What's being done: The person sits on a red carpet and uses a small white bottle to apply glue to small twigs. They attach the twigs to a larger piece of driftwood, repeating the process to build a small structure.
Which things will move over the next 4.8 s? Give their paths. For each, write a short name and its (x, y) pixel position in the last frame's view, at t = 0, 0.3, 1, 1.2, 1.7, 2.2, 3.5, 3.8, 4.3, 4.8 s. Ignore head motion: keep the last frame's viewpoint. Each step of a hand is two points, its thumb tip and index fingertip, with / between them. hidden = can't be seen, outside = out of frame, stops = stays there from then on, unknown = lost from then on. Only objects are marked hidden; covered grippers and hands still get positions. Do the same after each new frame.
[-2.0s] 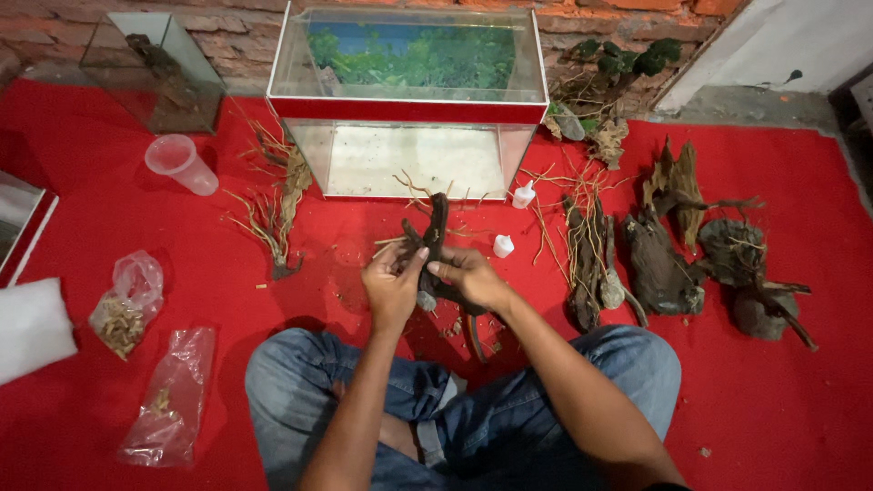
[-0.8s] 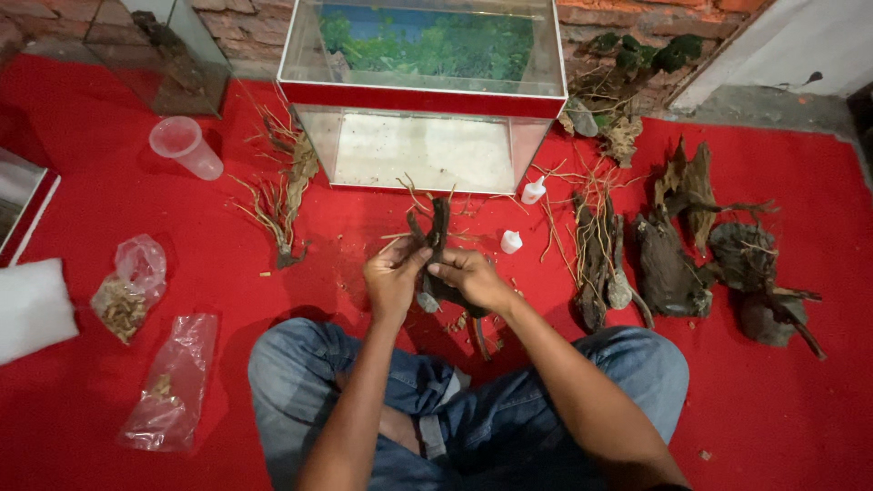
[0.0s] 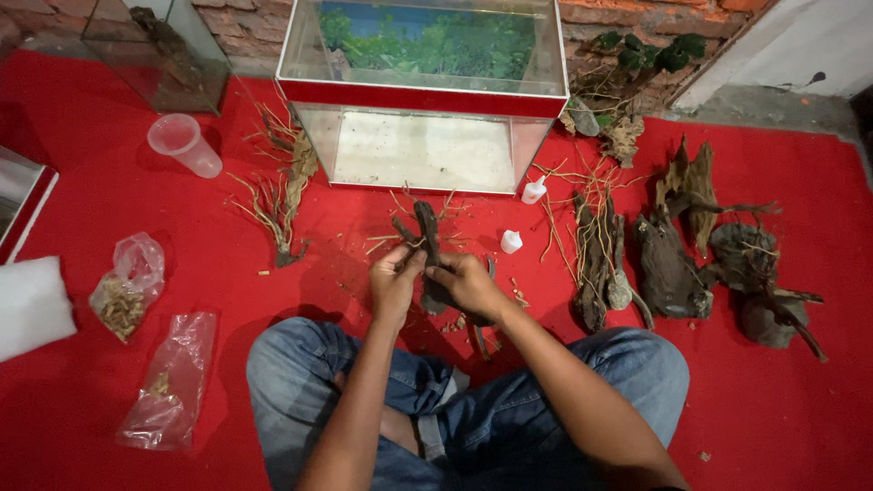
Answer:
short wood piece with thin twigs: (405, 232) (406, 241) (408, 244) (408, 244) (406, 235) (404, 236) (411, 246) (408, 250) stops
left hand: (428, 251)/(428, 242) (430, 252)/(428, 242) (427, 256)/(426, 255) (428, 257)/(428, 255) (426, 254)/(423, 240) (426, 255)/(421, 246) (428, 256)/(419, 251) (426, 260)/(416, 251) stops
right hand: (426, 272)/(433, 283) (425, 272)/(429, 281) (425, 274)/(431, 284) (425, 275)/(429, 283) (426, 275)/(433, 286) (424, 278)/(437, 289) (421, 273)/(416, 275) stops

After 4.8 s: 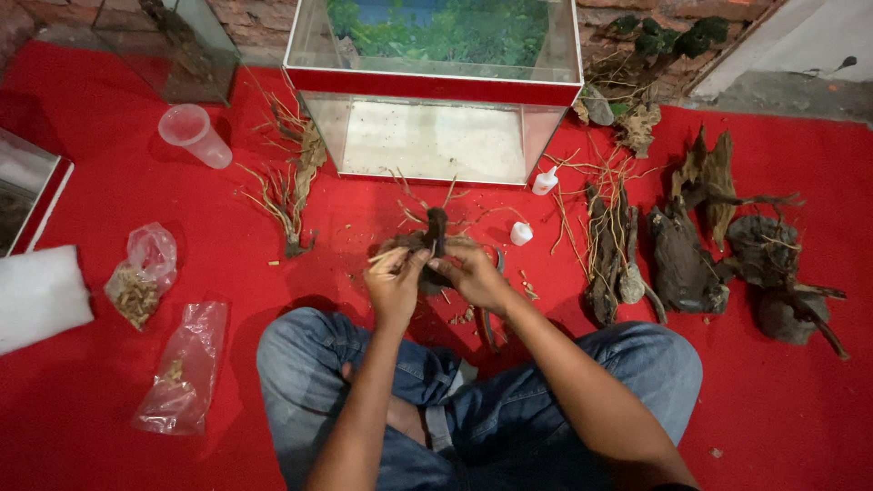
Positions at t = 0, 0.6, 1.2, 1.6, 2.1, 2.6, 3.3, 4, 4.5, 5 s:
dark branched driftwood with stone base: (436, 245) (440, 250) (440, 251) (426, 238) (391, 216) stops
short wood piece with thin twigs: (409, 241) (414, 244) (414, 245) (370, 243) (326, 265) (315, 278) (318, 278) (351, 282) (357, 284) (337, 277)
left hand: (427, 250)/(421, 248) (429, 255)/(421, 247) (419, 257)/(421, 247) (398, 246)/(397, 238) (349, 275)/(351, 265) (338, 285)/(339, 272) (340, 284)/(339, 271) (370, 289)/(368, 277) (373, 294)/(375, 283) (360, 286)/(361, 272)
right hand: (422, 260)/(424, 266) (427, 261)/(439, 270) (430, 257)/(427, 258) (421, 238)/(419, 237) (387, 217)/(395, 223) (387, 221)/(385, 219) (390, 223)/(403, 197) (372, 287)/(370, 286) (380, 288)/(376, 289) (378, 285)/(373, 278)

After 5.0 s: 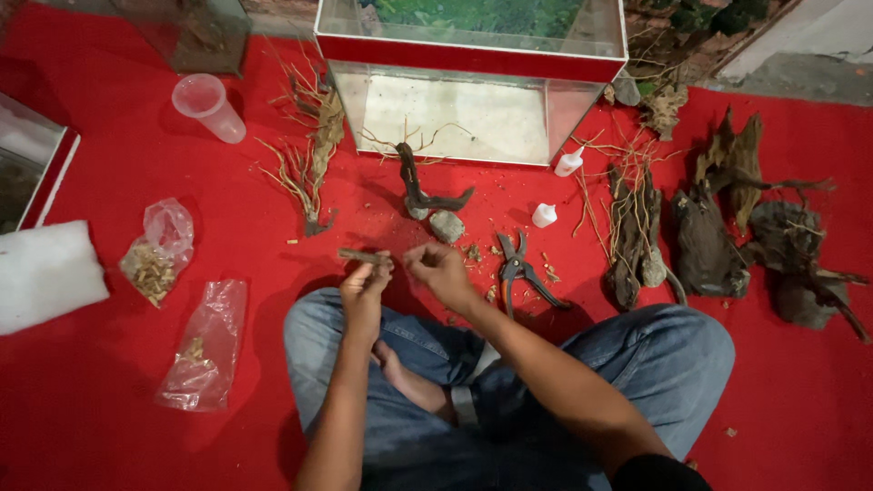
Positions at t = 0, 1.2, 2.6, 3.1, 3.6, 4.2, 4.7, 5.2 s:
short wood piece with thin twigs: (364, 256) (386, 259) (366, 262) (362, 255) (375, 254) stops
right hand: (406, 265)/(402, 258) (422, 259)/(426, 258) (380, 212)/(381, 206) (407, 265)/(411, 267) (545, 264)/(562, 256) (502, 255)/(497, 253) (446, 304)/(453, 293) (461, 265)/(453, 262)

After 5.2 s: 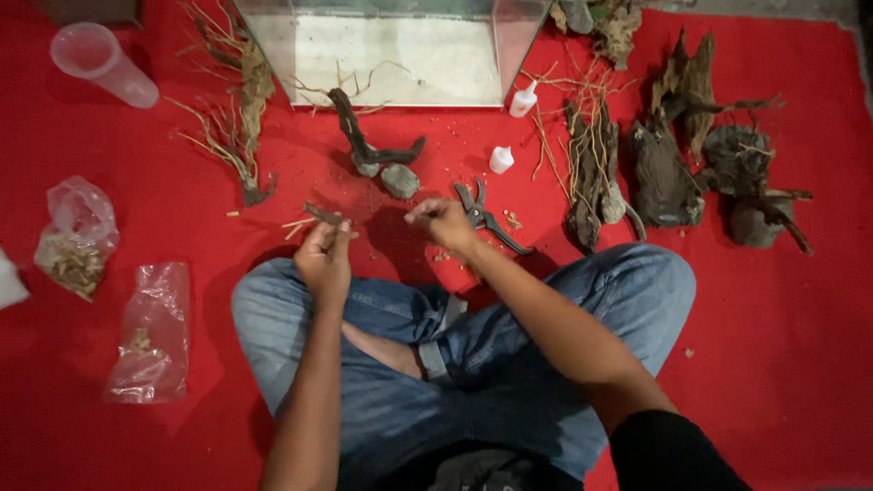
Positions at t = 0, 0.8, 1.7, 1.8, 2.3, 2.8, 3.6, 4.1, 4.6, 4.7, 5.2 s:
short wood piece with thin twigs: (325, 215) (370, 201) (375, 203) (375, 202) (378, 198) (375, 183) (381, 182) (391, 181) (394, 176) stops
left hand: (345, 226)/(342, 217) (382, 217)/(386, 204) (397, 216)/(396, 204) (400, 214)/(398, 204) (403, 214)/(404, 201) (395, 208)/(400, 203) (402, 189)/(406, 186) (409, 181)/(412, 175) (408, 179)/(409, 173) (415, 181)/(414, 176) (414, 181)/(417, 174)
right hand: (416, 221)/(407, 219) (431, 196)/(431, 195) (416, 211)/(409, 206) (415, 208)/(407, 203) (415, 196)/(412, 193) (424, 199)/(415, 190) (421, 189)/(418, 180) (421, 182)/(418, 173) (421, 181)/(420, 174) (420, 181)/(419, 174) (428, 177)/(425, 176)

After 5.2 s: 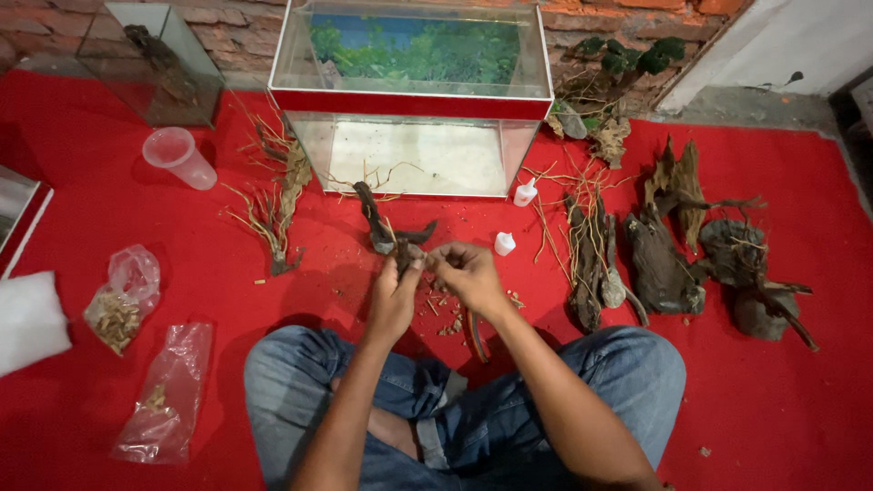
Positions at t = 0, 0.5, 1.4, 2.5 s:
right hand: (432, 258)/(429, 257) (430, 261)/(428, 259) (436, 253)/(433, 255) (419, 284)/(420, 277)

